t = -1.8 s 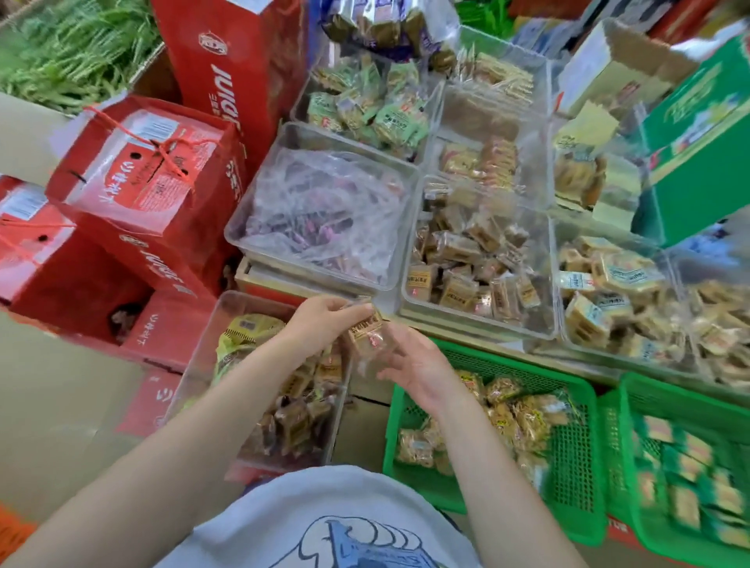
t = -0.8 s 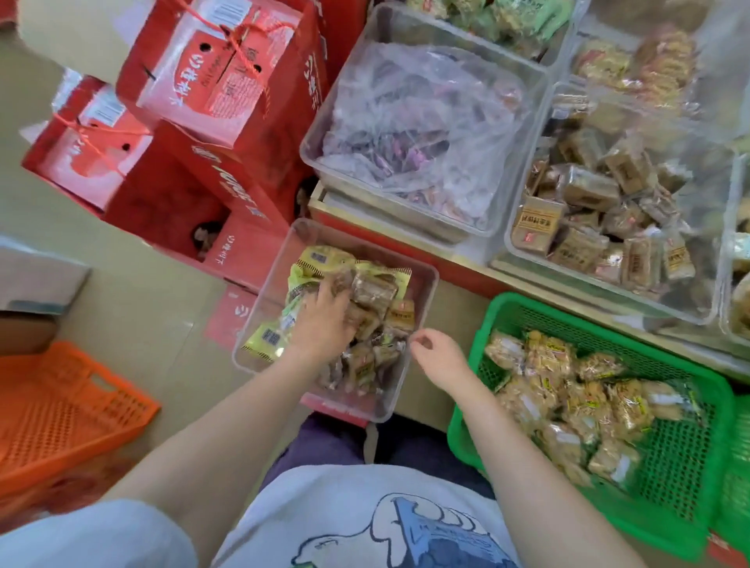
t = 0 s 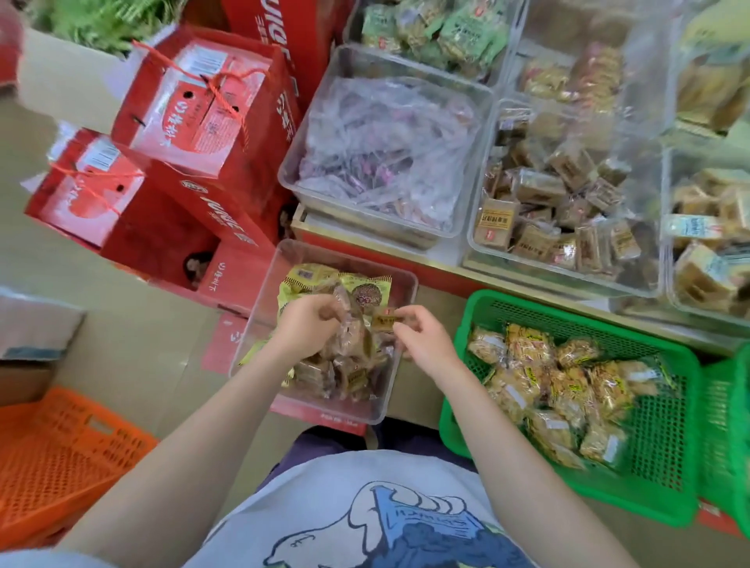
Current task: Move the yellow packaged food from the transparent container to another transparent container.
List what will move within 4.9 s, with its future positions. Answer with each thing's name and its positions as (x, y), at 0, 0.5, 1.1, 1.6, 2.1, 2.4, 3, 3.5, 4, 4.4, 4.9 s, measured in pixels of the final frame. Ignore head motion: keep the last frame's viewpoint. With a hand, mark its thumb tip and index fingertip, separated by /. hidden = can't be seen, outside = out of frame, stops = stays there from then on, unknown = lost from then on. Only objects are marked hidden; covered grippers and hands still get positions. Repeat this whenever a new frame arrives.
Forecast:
brown cracker packet: (349, 333) (378, 323) (538, 196) stops
brown cracker packet: (384, 322) (384, 322) (384, 322) (385, 325) (385, 315) (407, 301) (589, 172) (583, 192) stops
brown cracker packet: hidden hidden hidden hidden hidden hidden hidden hidden (343, 325) (347, 300) (488, 280)
left hand: (329, 323)/(342, 324) (364, 303)/(364, 293) (416, 262)/(409, 215) (348, 315)/(339, 279) (329, 346)/(329, 328) (396, 294)/(388, 276) (425, 263)/(423, 208) (370, 258)/(373, 233) (290, 355)/(299, 339) (308, 318)/(308, 273) (474, 258)/(467, 263)
right hand: (398, 322)/(394, 313) (375, 352)/(380, 308) (515, 228)/(535, 203) (397, 321)/(395, 315) (385, 322)/(387, 320) (420, 303)/(427, 286) (584, 189)/(604, 176) (508, 233)/(509, 221) (347, 340)/(359, 318) (358, 306)/(353, 315) (517, 268)/(483, 276)

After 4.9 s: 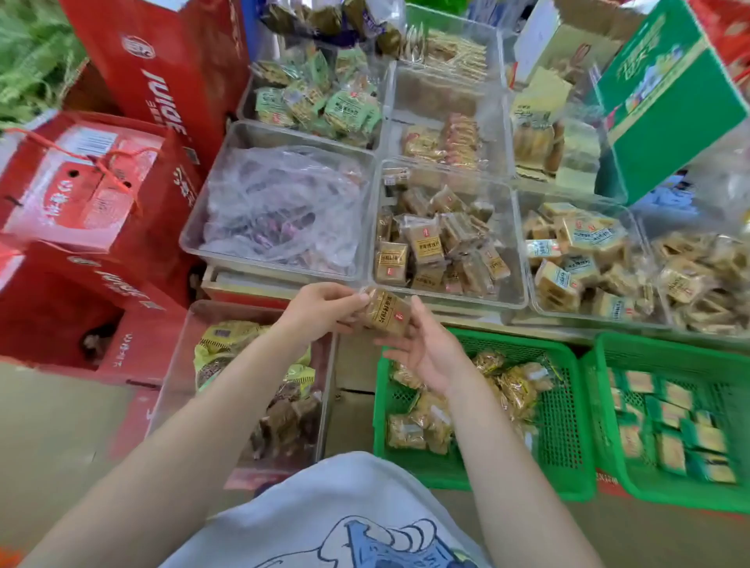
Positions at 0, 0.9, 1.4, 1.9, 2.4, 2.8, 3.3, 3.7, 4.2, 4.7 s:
brown cracker packet: (388, 313) (453, 227) stops
brown cracker packet: hidden hidden (276, 414) (276, 416) (353, 279) (388, 242) stops
brown cracker packet: (251, 355) (251, 355) (251, 355) (251, 355) (251, 355) (251, 355) (251, 355) (254, 351) (288, 307) (393, 202)
left hand: (368, 296)/(364, 301) (371, 306)/(356, 263) (208, 397)/(211, 397) (211, 406)/(219, 404) (271, 298)/(256, 254) (269, 310)/(266, 254) (242, 313)/(246, 260) (216, 311)/(214, 254) (221, 308)/(216, 253) (277, 306)/(263, 253)
right hand: (406, 300)/(383, 309) (455, 270)/(450, 266) (274, 421)/(276, 401) (266, 429)/(283, 413) (361, 278)/(362, 291) (403, 247)/(410, 258) (274, 359)/(273, 351) (240, 363)/(273, 344) (304, 306)/(288, 313) (395, 215)/(388, 220)

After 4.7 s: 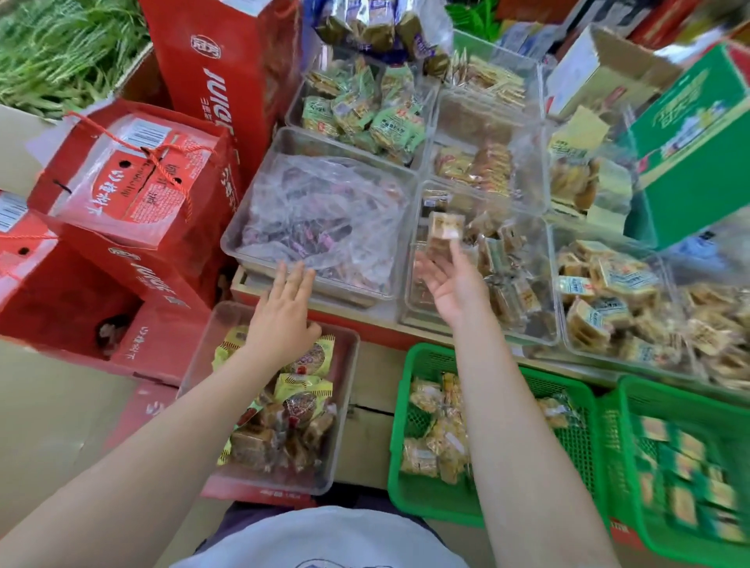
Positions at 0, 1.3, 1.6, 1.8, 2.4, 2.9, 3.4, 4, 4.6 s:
brown cracker packet: hidden (338, 374) (375, 350) (392, 336) (473, 230) stops
brown cracker packet: hidden hidden hidden hidden hidden hidden (250, 443) (315, 350) (484, 263)
left hand: (313, 319)/(306, 263) (303, 402)/(311, 350) (369, 342)/(367, 343) (394, 328)/(389, 334) (393, 330)/(393, 281) (263, 393)/(268, 386) (197, 449)/(213, 441) (301, 342)/(303, 340) (430, 302)/(417, 266)
right hand: (447, 242)/(436, 245) (342, 387)/(359, 366) (398, 335)/(369, 369) (407, 337)/(418, 329) (462, 248)/(482, 225) (318, 382)/(313, 378) (254, 443)/(258, 425) (317, 380)/(321, 349) (502, 276)/(505, 276)

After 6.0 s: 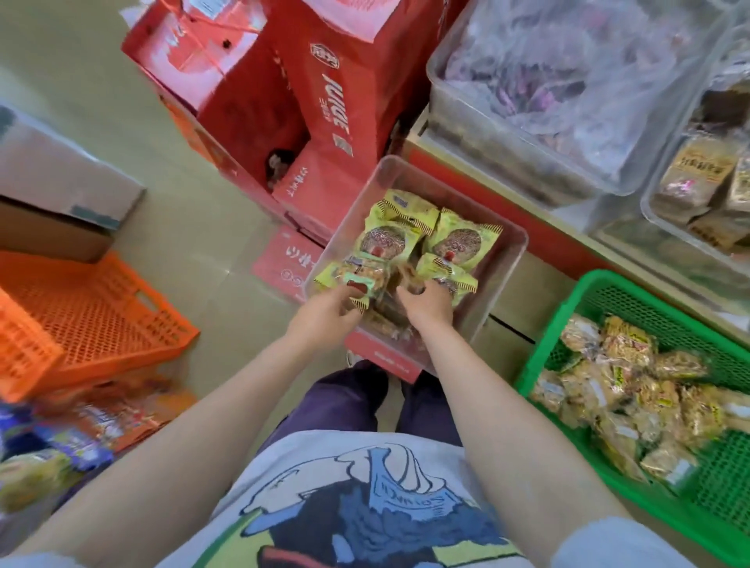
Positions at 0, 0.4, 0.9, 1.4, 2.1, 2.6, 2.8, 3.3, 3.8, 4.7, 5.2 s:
brown cracker packet: (409, 280) (447, 259) (699, 211) (735, 125) (732, 130) stops
light green snack packet: (361, 278) (361, 278) (361, 278) (361, 278) (361, 278) (361, 278) (379, 290) (462, 300) outside outside outside
left hand: (356, 308)/(362, 293) (438, 260)/(429, 242) (678, 183)/(650, 165) (629, 225)/(637, 166) (396, 273)/(384, 257) (366, 316)/(370, 279) (358, 309)/(364, 299) (421, 266)/(426, 272) (650, 75)/(627, 53) (630, 7)/outside (632, 5)/outside
right hand: (398, 282)/(421, 282) (456, 275)/(457, 265) (683, 235)/(726, 203) outside/(738, 131) (474, 315)/(467, 316) (444, 355)/(437, 342) (434, 350)/(434, 334) (430, 308)/(445, 262) (680, 95)/outside outside outside

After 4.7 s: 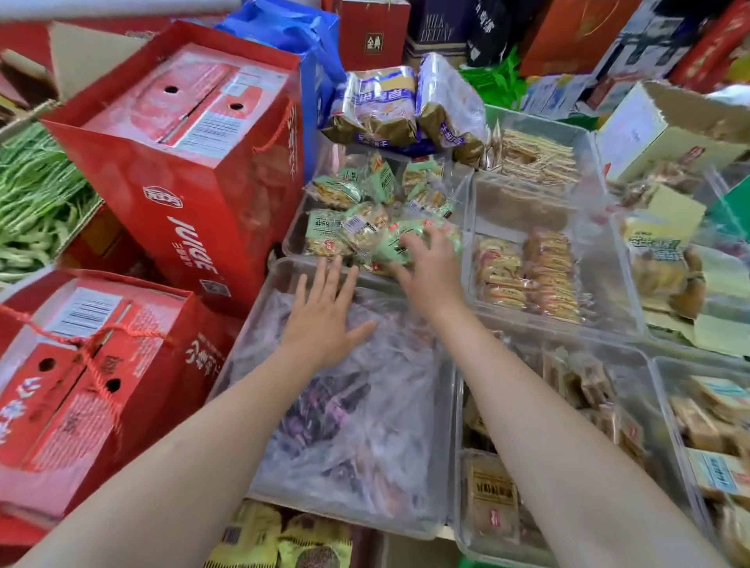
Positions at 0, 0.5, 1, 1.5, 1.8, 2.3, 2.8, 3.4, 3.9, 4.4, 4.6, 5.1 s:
light green snack packet: (420, 238) (418, 221) (414, 231) stops
brown cracker packet: hidden hidden hidden outside outside outside outside (615, 540) (591, 536) (600, 543) stops
left hand: (376, 318)/(352, 263) (377, 318)/(351, 262) (352, 405)/(348, 358) outside outside outside outside outside/(491, 496) outside/(482, 502) outside outside outside
right hand: (395, 262)/(402, 242) (387, 255)/(400, 218) (354, 489)/(344, 498) outside outside outside outside outside/(632, 559) (604, 567)/(603, 563) outside outside outside

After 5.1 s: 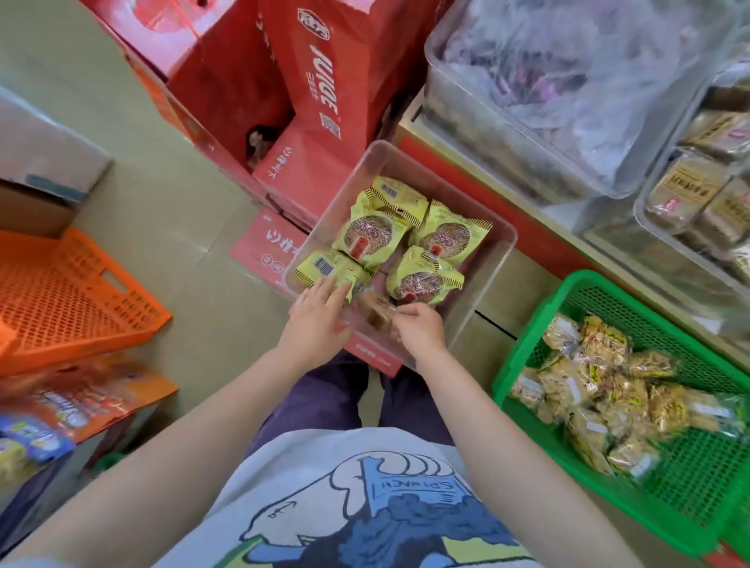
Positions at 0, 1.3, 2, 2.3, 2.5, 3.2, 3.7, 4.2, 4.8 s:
brown cracker packet: (379, 310) outside outside outside outside outside outside outside hidden
brown cracker packet: hidden hidden (406, 319) (402, 314) (405, 314) (603, 254) (721, 195) outside outside
left hand: (348, 323)/(347, 280) (676, 232)/(683, 171) (351, 329)/(346, 305) (355, 327)/(350, 308) (353, 324)/(353, 302) (644, 230)/(613, 204) (640, 247)/(668, 184) (623, 250)/(653, 185) (355, 317)/(344, 283)
right hand: (398, 319)/(394, 313) outside (405, 332)/(406, 327) (409, 332)/(418, 313) (408, 327)/(422, 308) (603, 285)/(628, 247) (735, 236)/outside (733, 239)/outside (392, 327)/(397, 322)

